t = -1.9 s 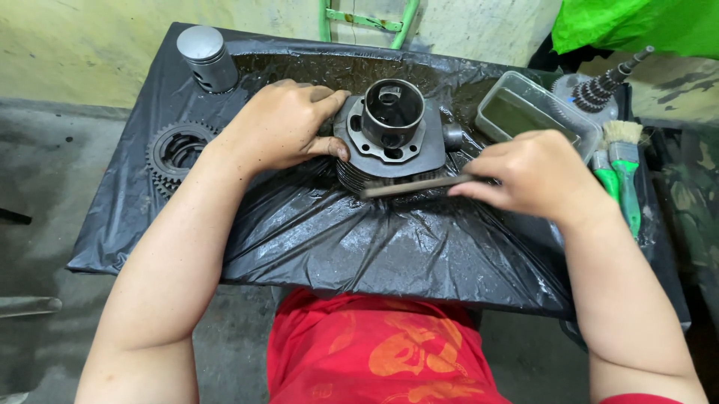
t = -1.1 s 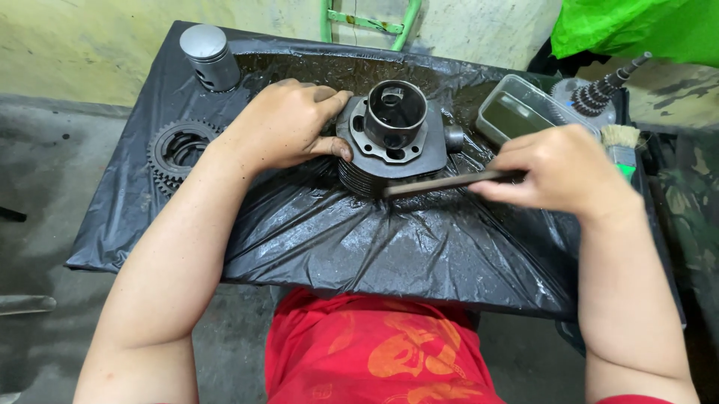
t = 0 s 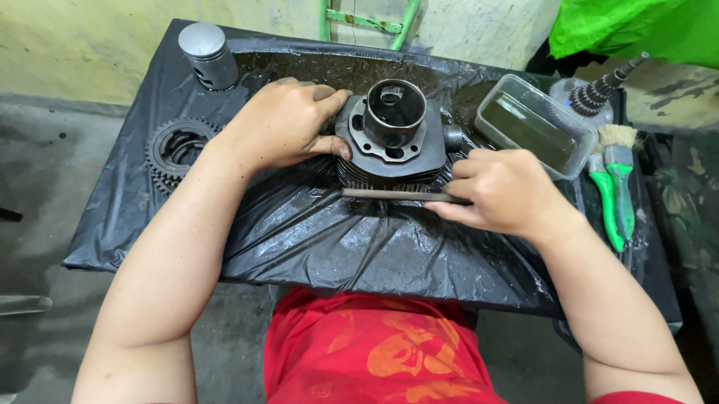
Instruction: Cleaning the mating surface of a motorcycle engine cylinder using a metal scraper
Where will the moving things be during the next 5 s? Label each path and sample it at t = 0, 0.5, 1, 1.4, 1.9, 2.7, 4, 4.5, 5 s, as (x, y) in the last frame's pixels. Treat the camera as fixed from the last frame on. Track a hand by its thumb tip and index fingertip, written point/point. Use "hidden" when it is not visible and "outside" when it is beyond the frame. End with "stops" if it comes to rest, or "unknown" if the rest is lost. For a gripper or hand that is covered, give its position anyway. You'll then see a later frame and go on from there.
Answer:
wooden-handled wire brush: (411, 196) (423, 193) (428, 190) (426, 191) (440, 191) (415, 183) (412, 185) (422, 181) (436, 186)
right hand: (432, 203)/(459, 199) (446, 200)/(470, 197) (447, 197)/(486, 194) (448, 197)/(476, 191) (461, 197)/(492, 192) (440, 187)/(471, 182) (431, 192)/(482, 189) (441, 184)/(478, 170) (460, 190)/(472, 178)

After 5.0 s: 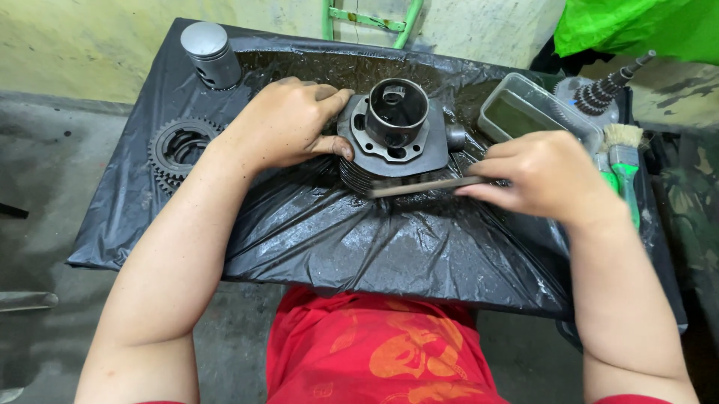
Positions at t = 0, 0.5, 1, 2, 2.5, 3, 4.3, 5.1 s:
wooden-handled wire brush: (438, 185) (443, 184) (451, 182) (433, 182) (433, 182) (412, 191) (417, 195) (394, 192)
right hand: (462, 190)/(475, 178) (467, 187)/(474, 173) (473, 185)/(504, 182) (466, 185)/(480, 176) (469, 188)/(502, 188) (456, 203)/(465, 200) (461, 207)/(473, 197) (438, 211)/(459, 209)

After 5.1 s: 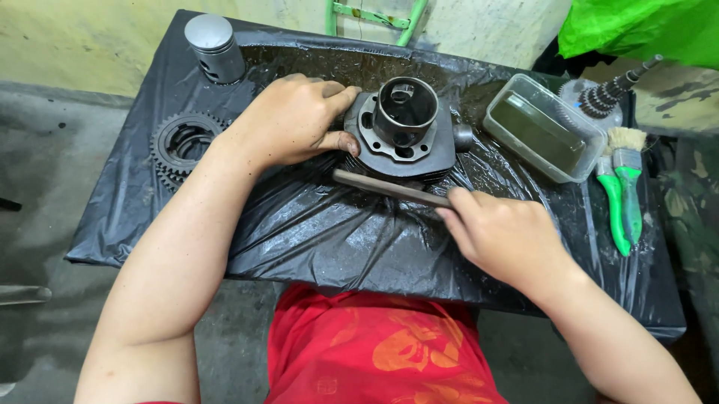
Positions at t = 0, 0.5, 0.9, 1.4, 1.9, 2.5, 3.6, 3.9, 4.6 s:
wooden-handled wire brush: (400, 192) (392, 191) (464, 159) (436, 156) (449, 149) (472, 139) (445, 156) (460, 152) (469, 137)
right hand: (443, 212)/(464, 210) (433, 208)/(450, 205) (492, 174)/(531, 182) (472, 176)/(478, 139) (508, 139)/(478, 112) (527, 113)/(498, 96) (479, 124)/(456, 111) (499, 124)/(471, 110) (517, 116)/(491, 92)

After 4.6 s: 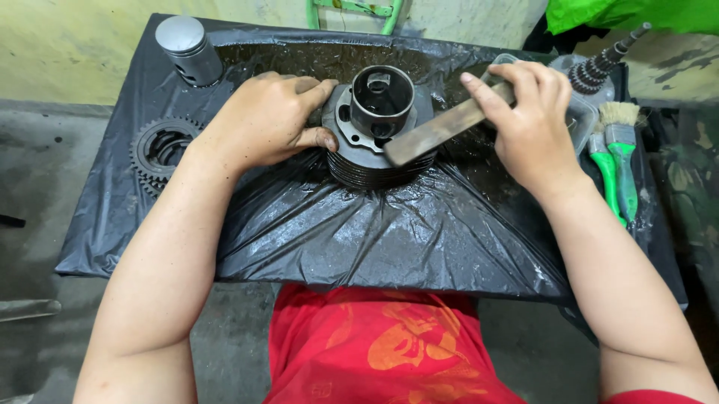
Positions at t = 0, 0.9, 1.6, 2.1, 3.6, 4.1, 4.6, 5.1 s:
wooden-handled wire brush: (451, 123) (445, 127) (425, 139) (430, 136) (438, 132) (425, 150) (427, 149) (427, 142)
right hand: (499, 99)/(469, 75) (503, 97)/(469, 79) (482, 133)/(445, 91) (482, 133)/(451, 84) (472, 113)/(464, 96) (460, 138)/(445, 108) (481, 119)/(442, 107) (486, 116)/(448, 101)

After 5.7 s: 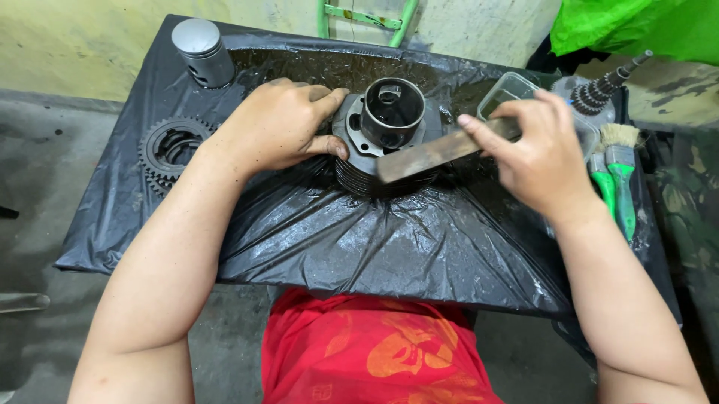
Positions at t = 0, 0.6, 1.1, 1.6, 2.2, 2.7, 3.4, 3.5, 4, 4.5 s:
wooden-handled wire brush: (444, 149) (414, 170) (418, 161) (438, 150) (454, 143) (443, 146) (467, 134) stops
right hand: (501, 132)/(464, 117) (454, 168)/(446, 148) (461, 160)/(454, 141) (481, 144)/(471, 129) (506, 130)/(480, 116) (492, 138)/(466, 124) (514, 123)/(486, 109) (512, 126)/(483, 112) (517, 122)/(490, 110) (521, 131)/(482, 116)

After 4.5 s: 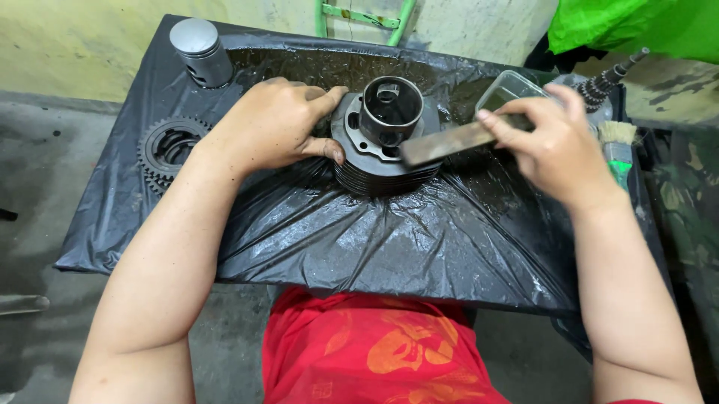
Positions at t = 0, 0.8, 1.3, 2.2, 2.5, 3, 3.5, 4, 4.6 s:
wooden-handled wire brush: (466, 136) (477, 126) (498, 109) (448, 132) (448, 150) (443, 136) (452, 149) (444, 188) (455, 133)
right hand: (519, 129)/(480, 114) (521, 125)/(490, 108) (532, 116)/(515, 96) (457, 192)/(463, 142) (458, 221)/(467, 162) (454, 200)/(459, 142) (467, 216)/(465, 156) (508, 213)/(466, 180) (509, 129)/(476, 114)

